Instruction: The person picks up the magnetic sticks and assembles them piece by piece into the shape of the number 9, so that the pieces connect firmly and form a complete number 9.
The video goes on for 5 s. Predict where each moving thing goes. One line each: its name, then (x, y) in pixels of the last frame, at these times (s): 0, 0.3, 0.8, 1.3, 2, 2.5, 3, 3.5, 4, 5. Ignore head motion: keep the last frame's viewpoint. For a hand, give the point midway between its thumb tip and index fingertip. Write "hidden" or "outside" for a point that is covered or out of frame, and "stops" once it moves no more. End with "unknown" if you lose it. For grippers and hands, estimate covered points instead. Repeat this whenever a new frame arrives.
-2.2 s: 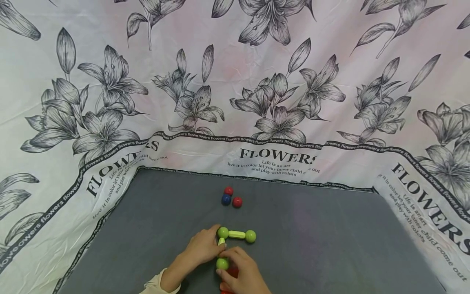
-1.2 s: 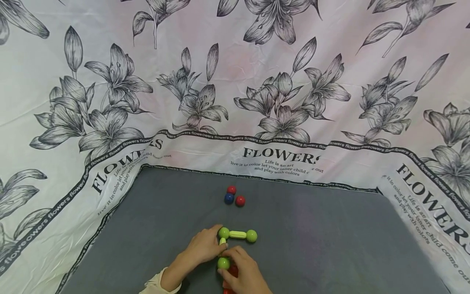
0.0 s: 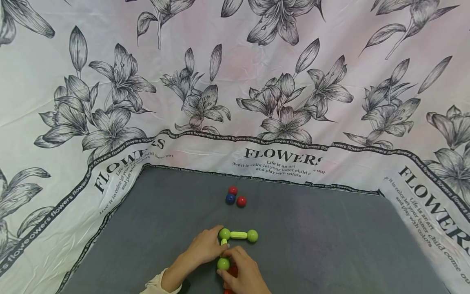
green magnetic ball: (223, 265) (223, 264) (223, 265) (222, 263) (218, 256) stops
right hand: (223, 262) (223, 262) (223, 262) (227, 262) (237, 264) stops

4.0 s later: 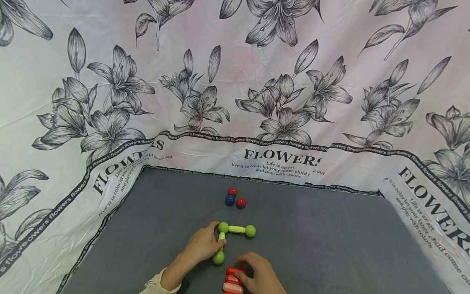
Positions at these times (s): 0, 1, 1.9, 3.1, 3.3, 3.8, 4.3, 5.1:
red magnetic stick: (236, 271) (236, 271) (236, 270) (239, 263) (239, 260) (238, 258) (236, 254) (233, 254)
right hand: (237, 268) (238, 267) (238, 268) (241, 263) (242, 260) (241, 258) (240, 253) (235, 254)

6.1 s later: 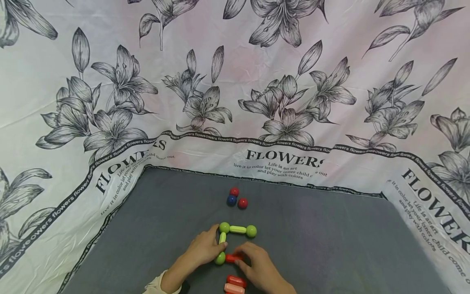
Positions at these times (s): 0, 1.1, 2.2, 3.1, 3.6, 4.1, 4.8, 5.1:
left hand: (227, 234) (227, 234) (226, 231) (225, 230) (225, 229) (225, 225) (229, 219) (231, 218)
right hand: (236, 258) (236, 260) (239, 268) (242, 273) stops

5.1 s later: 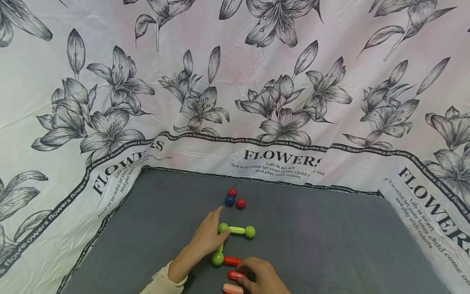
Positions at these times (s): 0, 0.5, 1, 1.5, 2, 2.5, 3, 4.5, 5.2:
red magnetic stick: (236, 277) (238, 276) (238, 275) (240, 276) (247, 265) (254, 251) (255, 248) (249, 248) (248, 251)
left hand: (229, 218) (232, 219) (233, 220) (235, 223) (235, 227) (235, 228) stops
right hand: (239, 275) (240, 277) (241, 277) (242, 276) (248, 264) (256, 249) (259, 244) (252, 248) (256, 238)

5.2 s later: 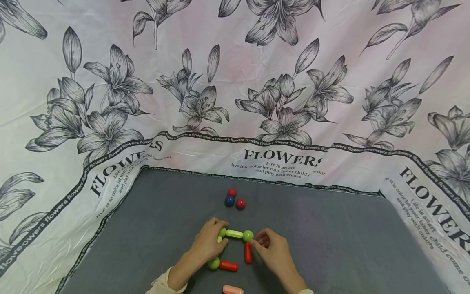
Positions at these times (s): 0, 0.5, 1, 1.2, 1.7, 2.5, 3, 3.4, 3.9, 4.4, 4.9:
red magnetic ball: (241, 204) (241, 204) (241, 204) (241, 204) (241, 204) (239, 204) (239, 205) (240, 206) (243, 208) (247, 216) (250, 231)
left hand: (233, 232) (237, 240) (240, 258) (240, 258) (240, 258) (240, 258) (240, 261) (239, 264) stops
right hand: (256, 239) (255, 216) (247, 204) (247, 204) (246, 202) (241, 202) (240, 205) (241, 206) (244, 209) (248, 217) (249, 230)

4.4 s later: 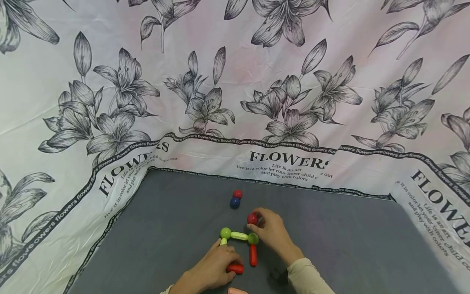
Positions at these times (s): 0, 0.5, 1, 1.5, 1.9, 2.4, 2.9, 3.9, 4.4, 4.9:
red magnetic ball: (253, 219) (255, 234) (253, 253) (250, 266) (251, 267) (252, 268) (252, 268) (251, 269) stops
right hand: (253, 219) (255, 232) (252, 252) (250, 264) (251, 265) (251, 265) (251, 266) (249, 267) (254, 261) (258, 250)

